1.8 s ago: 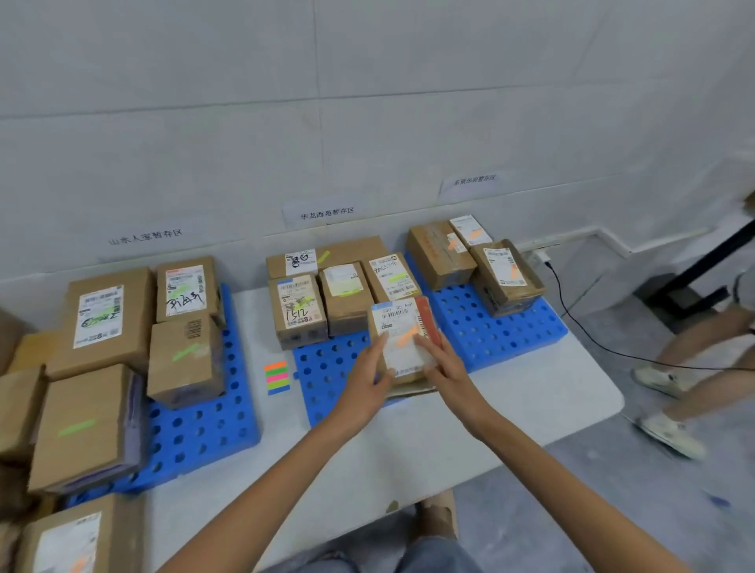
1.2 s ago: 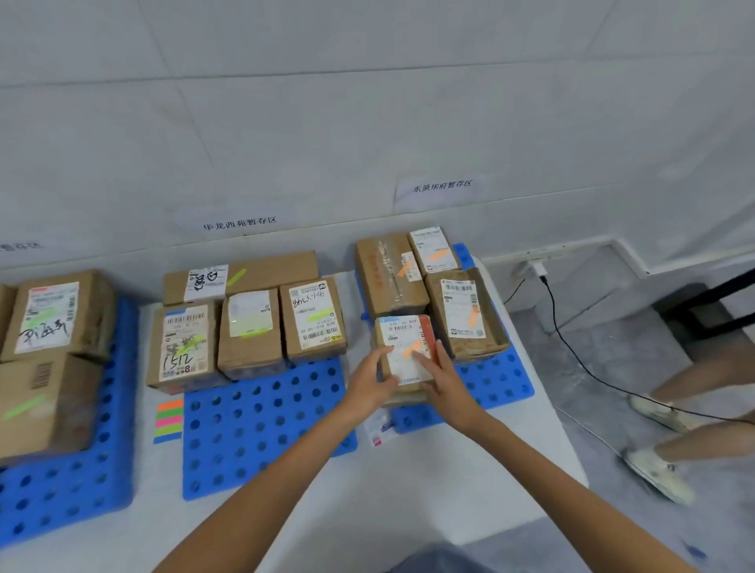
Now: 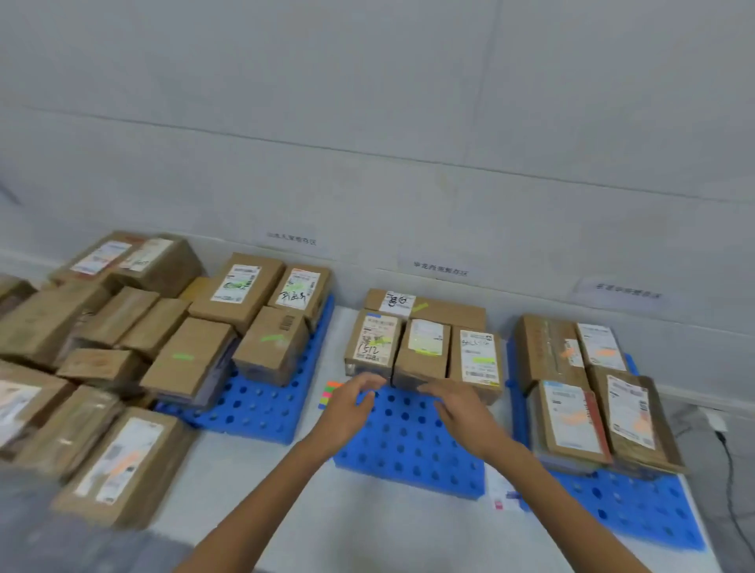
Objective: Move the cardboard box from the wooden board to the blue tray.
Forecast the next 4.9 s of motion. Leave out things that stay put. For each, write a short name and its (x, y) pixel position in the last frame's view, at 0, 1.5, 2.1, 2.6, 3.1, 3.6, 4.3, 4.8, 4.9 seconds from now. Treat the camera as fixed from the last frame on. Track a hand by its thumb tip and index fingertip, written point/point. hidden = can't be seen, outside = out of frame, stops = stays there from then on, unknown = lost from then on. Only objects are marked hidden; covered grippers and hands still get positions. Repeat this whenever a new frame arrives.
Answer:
cardboard box with QR label and orange sticker: (125, 466) (108, 475) (172, 476) (257, 425) (459, 421) (578, 385) (560, 329) stops
left hand: (371, 389)/(386, 382) (82, 487)/(92, 455) (142, 479)/(165, 435) (228, 418)/(241, 381) (443, 418)/(433, 381) (567, 370)/(537, 355) (552, 327)/(546, 309) (540, 336)/(535, 325) (511, 348)/(516, 337)
right hand: (438, 400)/(419, 386) (128, 481)/(130, 457) (200, 475)/(197, 455) (281, 435)/(282, 409) (485, 447)/(492, 413) (629, 397)/(627, 371) (597, 344)/(596, 321) (600, 350)/(596, 329) (580, 355)/(570, 330)

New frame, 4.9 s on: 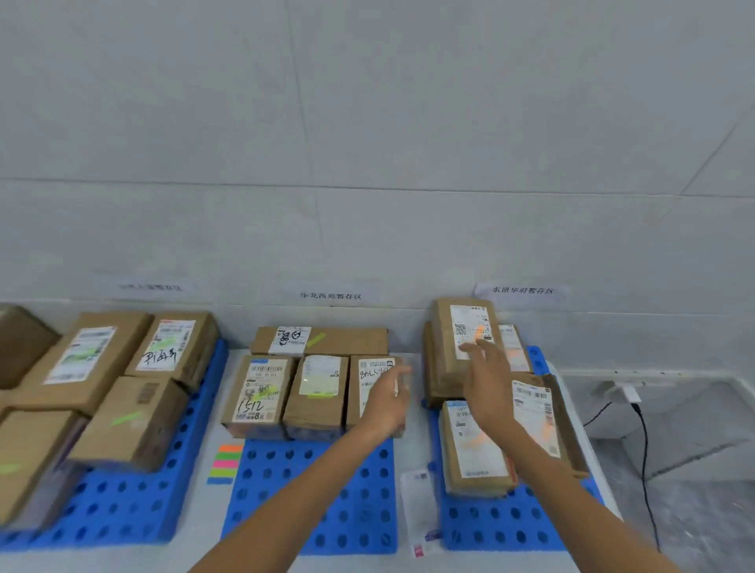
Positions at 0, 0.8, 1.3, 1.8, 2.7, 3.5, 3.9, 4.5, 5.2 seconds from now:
taped cardboard box with large label and green sticker: outside outside outside outside (24, 523) (95, 509) (64, 512) stops
left hand: (404, 385)/(411, 369) outside outside outside outside (33, 529)/(59, 490) outside outside outside
right hand: (479, 377)/(466, 350) outside outside outside (6, 540)/(49, 511) (96, 526)/(116, 474) (3, 527)/(1, 496) outside outside

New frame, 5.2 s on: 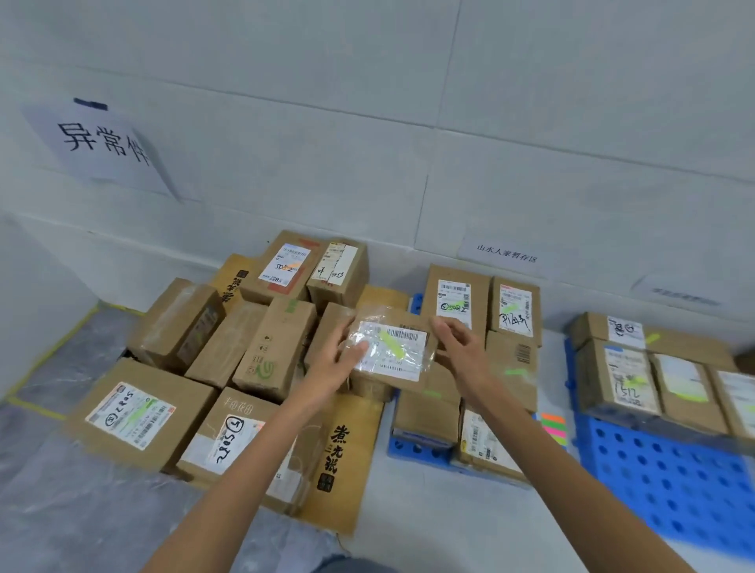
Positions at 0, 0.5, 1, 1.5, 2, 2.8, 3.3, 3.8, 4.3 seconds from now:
small cardboard box with red print and yellow sticker: (390, 348) (498, 361) (640, 439) (630, 453) (636, 451) (626, 443) stops
large cardboard box with white tape marked 5082: (248, 447) (248, 447) (248, 447) (248, 447) (248, 447) (248, 447) (262, 449) (254, 401) (561, 356)
left hand: (370, 344)/(361, 316) (479, 354)/(471, 320) (639, 438)/(621, 398) (636, 458)/(615, 442) (622, 443)/(611, 419) (261, 489)/(245, 465) (241, 481)/(214, 469) (226, 430)/(177, 404) (625, 407)/(595, 334)
right hand: (431, 321)/(423, 325) (543, 370)/(555, 345) (704, 458)/(702, 428) (688, 489)/(683, 454) (696, 464)/(680, 443) (369, 420)/(350, 418) (294, 445)/(279, 424) (310, 405)/(276, 389) (673, 427)/(671, 396)

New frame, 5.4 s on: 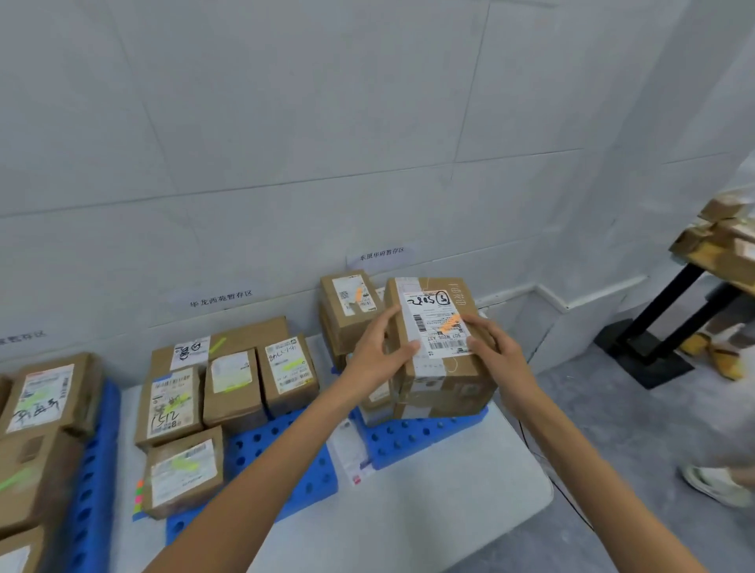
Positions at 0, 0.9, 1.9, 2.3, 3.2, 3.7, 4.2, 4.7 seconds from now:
large cardboard box with white tape marked 5082: (439, 343) (406, 292) (396, 293) (403, 281) stops
left hand: (420, 339)/(399, 304) (393, 272)/(384, 258) (348, 303)/(346, 290) (214, 359)/(227, 344) outside outside outside outside
right hand: (468, 339)/(462, 317) (432, 273)/(424, 261) (426, 272)/(417, 259) (336, 297)/(324, 292) outside outside outside outside

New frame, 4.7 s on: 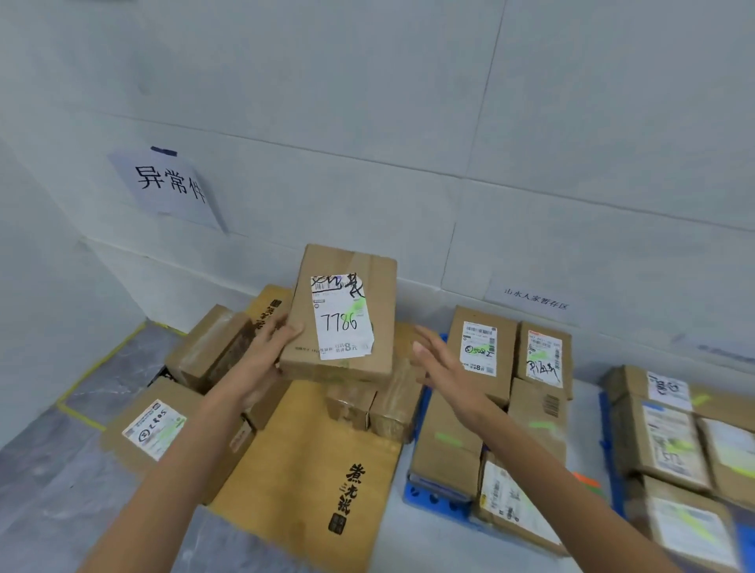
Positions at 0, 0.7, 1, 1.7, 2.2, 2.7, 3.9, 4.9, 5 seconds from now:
cardboard box with green print marked 7786: (342, 313) (489, 337) stops
taped cardboard box with printed label and orange sticker: (350, 402) (350, 402) (350, 402) (359, 373) (362, 323) (513, 327) outside outside outside
left hand: (306, 323)/(300, 312) (462, 325)/(463, 319) (468, 327)/(467, 313) (380, 384)/(354, 348) (352, 317)/(335, 299) (496, 317)/(489, 293) outside outside outside
right hand: (413, 343)/(411, 326) (525, 351)/(531, 339) (515, 347)/(538, 331) (482, 352)/(478, 326) (494, 344)/(485, 321) (546, 342)/(556, 324) outside outside outside

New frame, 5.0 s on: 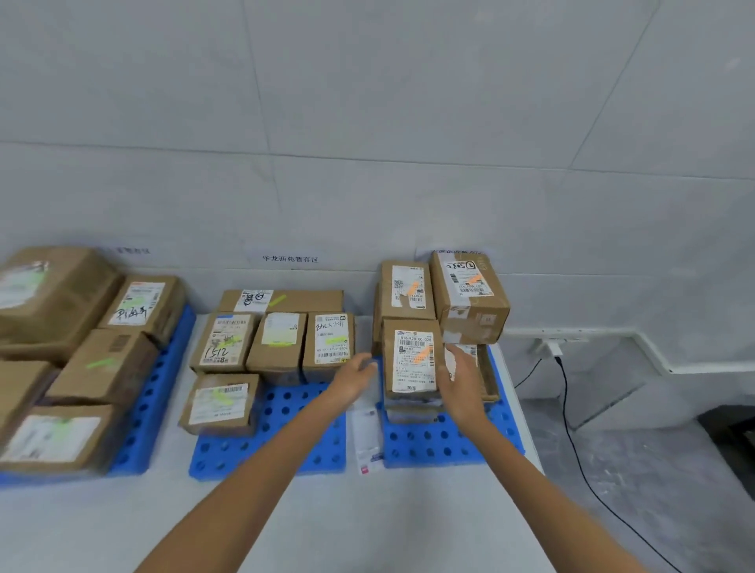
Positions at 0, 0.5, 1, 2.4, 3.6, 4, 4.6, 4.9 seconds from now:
cardboard box with green print marked 7786: (50, 293) (50, 293) (50, 293) (50, 293) (8, 291) (29, 290) (4, 284) (4, 284)
narrow cardboard box with handwriting and green sticker: outside outside outside outside (65, 264) (108, 284) stops
left hand: (376, 361)/(371, 353) (106, 389)/(126, 377) outside outside outside/(14, 258) (35, 288)/(40, 265) outside outside
right hand: (440, 364)/(440, 348) (258, 352)/(247, 342) outside outside (68, 269)/(90, 266) (120, 288)/(124, 289) outside outside

